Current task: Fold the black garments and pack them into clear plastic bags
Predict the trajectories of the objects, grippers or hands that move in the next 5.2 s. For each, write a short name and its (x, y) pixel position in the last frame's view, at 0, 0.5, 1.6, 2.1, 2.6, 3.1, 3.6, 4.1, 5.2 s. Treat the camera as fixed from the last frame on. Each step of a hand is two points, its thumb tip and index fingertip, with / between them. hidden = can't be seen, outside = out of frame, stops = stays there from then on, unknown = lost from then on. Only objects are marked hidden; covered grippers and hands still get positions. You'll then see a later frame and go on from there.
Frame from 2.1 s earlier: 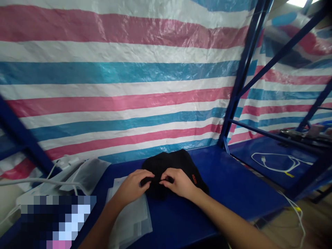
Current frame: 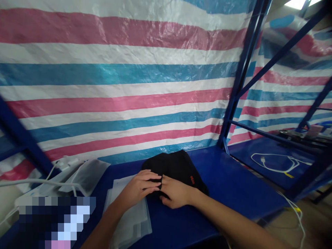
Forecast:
black garment with red logo: (175, 172) (174, 172) (176, 173) (173, 173) (169, 173) (167, 176) stops
left hand: (158, 190)/(164, 187) (159, 188)/(166, 185) (169, 160)/(168, 155) (137, 184)/(150, 180) (139, 183)/(144, 180) (140, 186)/(148, 183) (144, 189)/(153, 188) (143, 189)/(153, 188) (140, 180)/(146, 174)
right hand: (161, 201)/(153, 195) (157, 198)/(153, 192) (155, 205)/(156, 198) (157, 201)/(152, 198) (157, 198)/(150, 198) (200, 188)/(186, 188) (192, 174)/(188, 173) (184, 156)/(184, 156) (168, 152)/(165, 151)

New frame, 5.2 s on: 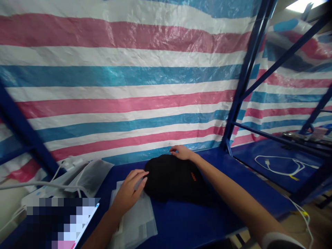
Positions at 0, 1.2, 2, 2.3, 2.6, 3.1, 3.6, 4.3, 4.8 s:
black garment with red logo: (175, 178) (173, 187) stops
stack of clear plastic bags: (135, 219) (131, 222) (161, 164) (159, 165) (159, 165) (128, 190) (126, 196) (124, 203) (123, 201)
left hand: (145, 180)/(150, 174) (131, 207)/(131, 201) (150, 158)/(147, 153) (146, 162)/(142, 154) (144, 163)/(143, 158) (122, 165)/(124, 170) unknown
right hand: (172, 153)/(169, 152) (165, 169)/(163, 166) (168, 161)/(169, 154) (166, 165)/(168, 155) (169, 161)/(167, 155) (168, 161)/(164, 167) (166, 164)/(163, 170) (165, 166)/(162, 172) (164, 167)/(162, 173)

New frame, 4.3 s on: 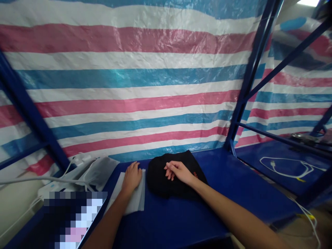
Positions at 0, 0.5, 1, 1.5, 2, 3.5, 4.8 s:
clear plastic bag: (102, 172) (102, 172) (105, 171) (155, 159) (159, 158) (161, 160) (167, 163)
left hand: (140, 168)/(141, 164) (110, 164)/(118, 161) (112, 168)/(117, 162) (154, 165)/(158, 169) (149, 163)/(142, 153) (154, 166)/(155, 164) (157, 165)/(157, 169)
right hand: (167, 163)/(165, 170) (167, 164)/(165, 171) (166, 164)/(165, 170) (168, 164)/(169, 150) (169, 162)/(168, 162) (169, 167)/(163, 162) (166, 169)/(166, 165)

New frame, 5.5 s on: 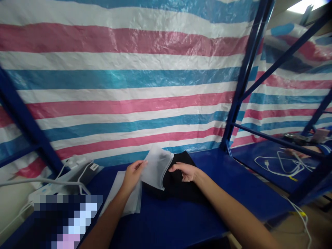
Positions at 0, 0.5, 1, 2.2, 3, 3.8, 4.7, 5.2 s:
clear plastic bag: (156, 167) (141, 158) (143, 160) (149, 157) (149, 163) hidden (127, 179) (127, 179)
black garment with red logo: (173, 174) (170, 167) (169, 169) (169, 164) (167, 167) (167, 163) (170, 157) (167, 161)
left hand: (147, 162)/(147, 164) (136, 159)/(132, 158) (143, 163)/(131, 152) (140, 163)/(139, 158) (151, 170)/(156, 168) unknown
right hand: (171, 172)/(171, 170) (171, 168)/(169, 163) (171, 174)/(171, 168) (174, 169)/(165, 152) (170, 183)/(154, 169) (173, 169)/(164, 154) (178, 152)/(173, 154) (176, 153)/(174, 150)

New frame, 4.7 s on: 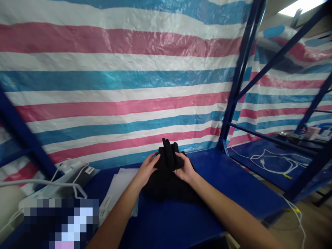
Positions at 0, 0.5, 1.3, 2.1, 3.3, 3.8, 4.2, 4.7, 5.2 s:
black garment with red logo: (168, 158) (165, 162) (170, 171) (173, 175) (171, 175) (172, 170) (174, 170) (174, 170) (171, 170)
left hand: (159, 154)/(160, 152) (161, 160)/(159, 153) (154, 157)/(154, 154) (142, 180)/(152, 179) (150, 189)/(159, 185) (155, 182)/(157, 178) (158, 183)/(162, 178) (163, 188)/(168, 182) (152, 185)/(157, 183)
right hand: (175, 153)/(170, 155) (173, 154)/(172, 151) (188, 155)/(187, 148) (203, 166)/(202, 170) (195, 202)/(194, 196) (164, 182)/(160, 178) (162, 182)/(163, 179) (162, 181)/(161, 170) (171, 199)/(168, 181)

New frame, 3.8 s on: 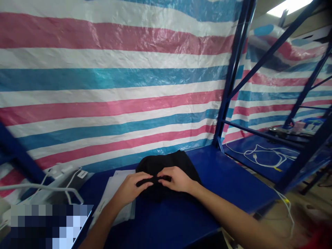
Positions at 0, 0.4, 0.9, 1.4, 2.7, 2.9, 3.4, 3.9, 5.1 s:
left hand: (152, 184)/(154, 179) (155, 185)/(159, 179) (161, 189)/(166, 183) (150, 186)/(155, 184) (147, 194)/(156, 188) (151, 193)/(156, 190) (150, 185)/(154, 176) (128, 174)/(129, 166) unknown
right hand: (161, 182)/(157, 179) (159, 182)/(160, 180) (159, 181)/(158, 171) (169, 200)/(166, 181) (204, 191)/(194, 190) (192, 192)/(189, 186) (163, 189)/(160, 190) (163, 192)/(162, 189) (162, 192)/(163, 190)

